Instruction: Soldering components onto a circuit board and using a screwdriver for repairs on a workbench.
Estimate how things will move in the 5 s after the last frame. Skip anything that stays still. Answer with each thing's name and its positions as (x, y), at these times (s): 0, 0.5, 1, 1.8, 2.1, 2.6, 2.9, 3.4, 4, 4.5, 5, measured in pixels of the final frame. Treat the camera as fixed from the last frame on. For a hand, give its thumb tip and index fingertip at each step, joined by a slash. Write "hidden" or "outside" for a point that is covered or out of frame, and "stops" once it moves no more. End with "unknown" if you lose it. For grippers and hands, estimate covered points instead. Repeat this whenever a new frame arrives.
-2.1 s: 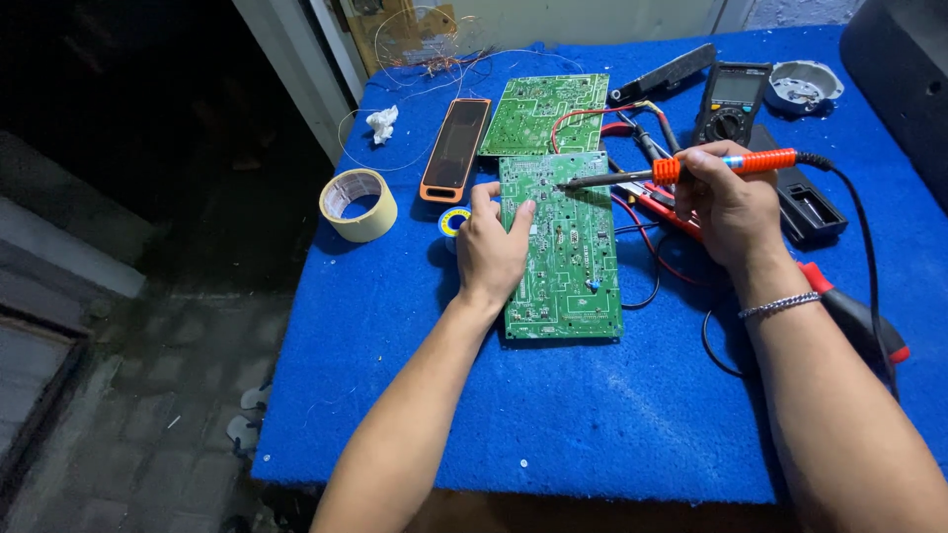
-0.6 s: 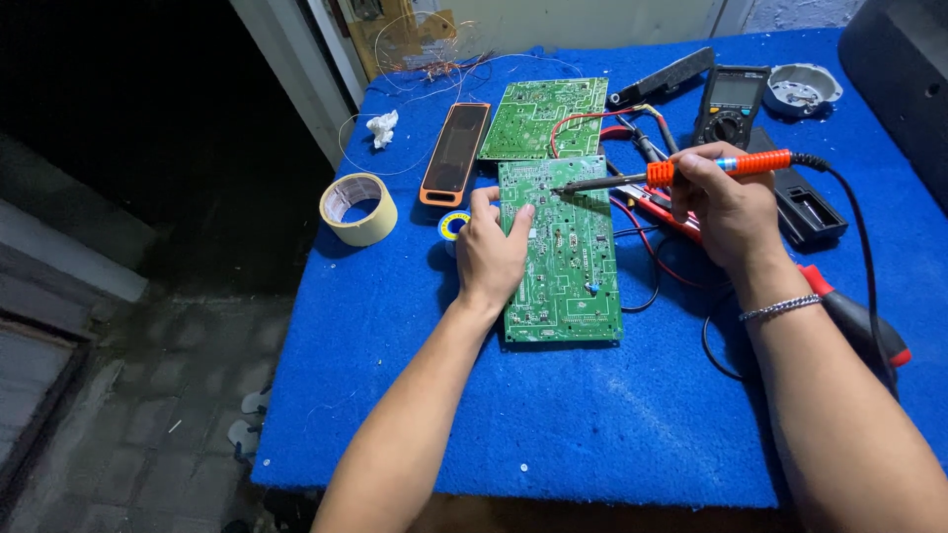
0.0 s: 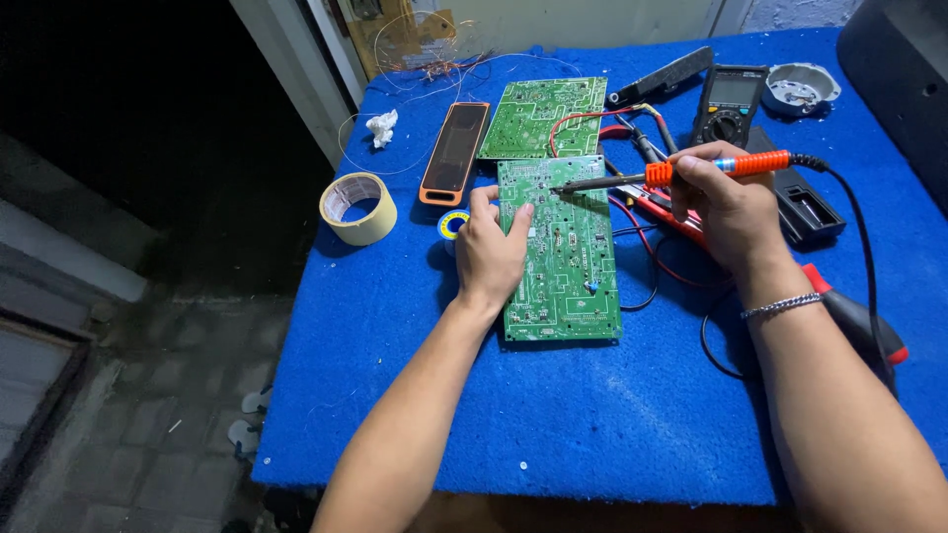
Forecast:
orange soldering iron: (668, 172) (665, 175) (783, 129) (838, 135) (832, 150) stops
red utility knife: (661, 212) (661, 212) (661, 212) (661, 212) (661, 212) (628, 188) (597, 220) (600, 208) (601, 214) (590, 225) (600, 209)
right hand: (681, 162)/(678, 165) (679, 166)/(676, 166) (825, 120)/(806, 132) (902, 130)/(834, 132) (736, 135)/(737, 131) (629, 204)/(619, 158) (624, 227)/(588, 198) (625, 225)/(587, 193) (632, 233)/(587, 200) (630, 231)/(580, 214) (635, 216)/(597, 197)

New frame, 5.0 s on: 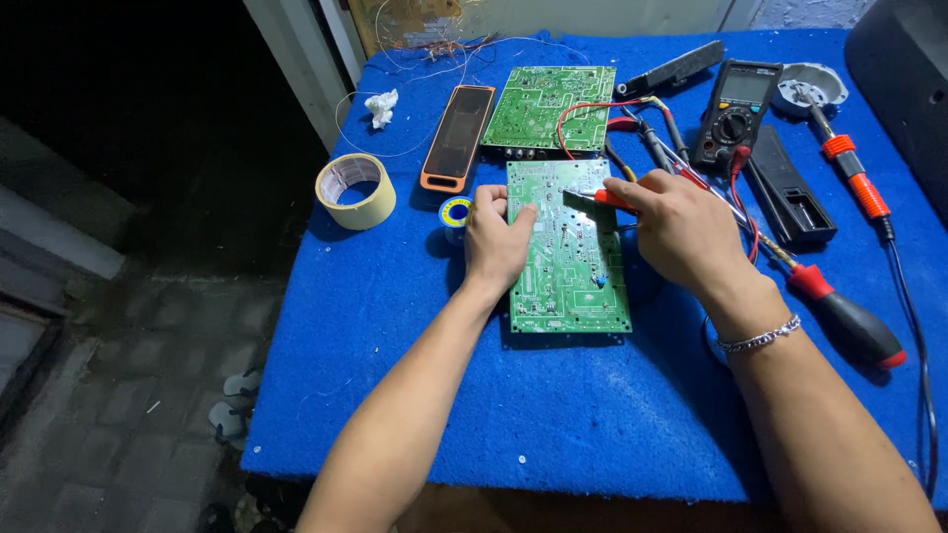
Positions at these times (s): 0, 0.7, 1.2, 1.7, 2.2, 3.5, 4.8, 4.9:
long green circuit board: (566, 246) (566, 246) (566, 247) (566, 245) (557, 262) (556, 259) (527, 292) (527, 292)
red utility knife: (622, 201) (620, 200) (618, 205) (617, 199) (687, 187) (665, 185) (573, 201) (577, 203)
left hand: (531, 209)/(510, 196) (532, 209)/(511, 196) (529, 209)/(509, 196) (532, 208)/(509, 194) (522, 222)/(495, 211) (654, 332)/(627, 271) (625, 309)/(596, 313) (627, 308)/(598, 309)
right hand: (644, 210)/(607, 189) (644, 211)/(605, 187) (642, 212)/(603, 192) (641, 210)/(601, 187) (680, 190)/(686, 149) (646, 185)/(666, 152) (614, 198)/(609, 181) (645, 189)/(646, 168)

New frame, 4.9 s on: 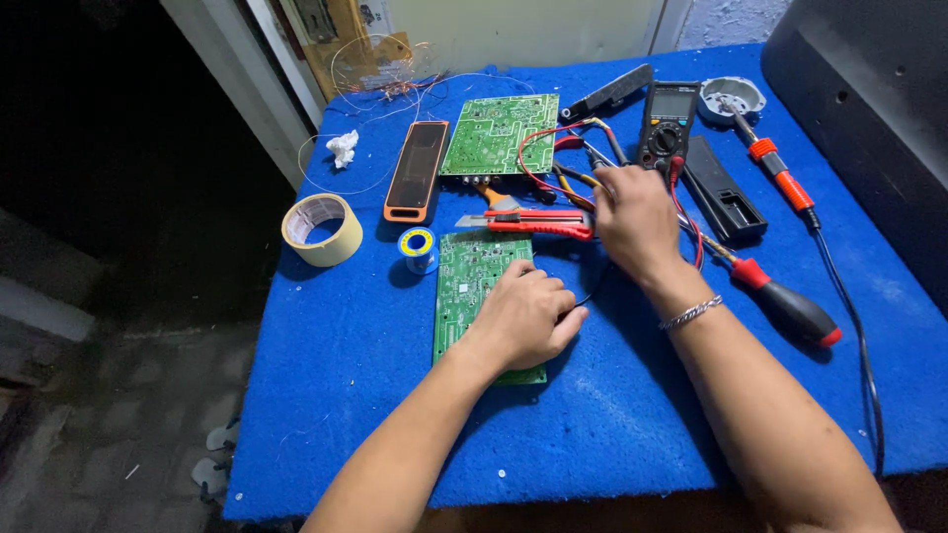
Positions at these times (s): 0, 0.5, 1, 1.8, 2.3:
red utility knife: (533, 221) (548, 232) (493, 221) (448, 219) (441, 237)
multimeter test probes with leads: (609, 160) (609, 183) (636, 153) (598, 170) (562, 196)
left hand: (586, 314)/(561, 318) (552, 274)/(556, 236) (489, 247)/(477, 233) (445, 227)/(452, 213) (495, 210)/(523, 221)
right hand: (594, 202)/(592, 183) (600, 214)/(602, 187) (620, 181)/(622, 170) (587, 195)/(582, 197) (562, 225)/(544, 237)

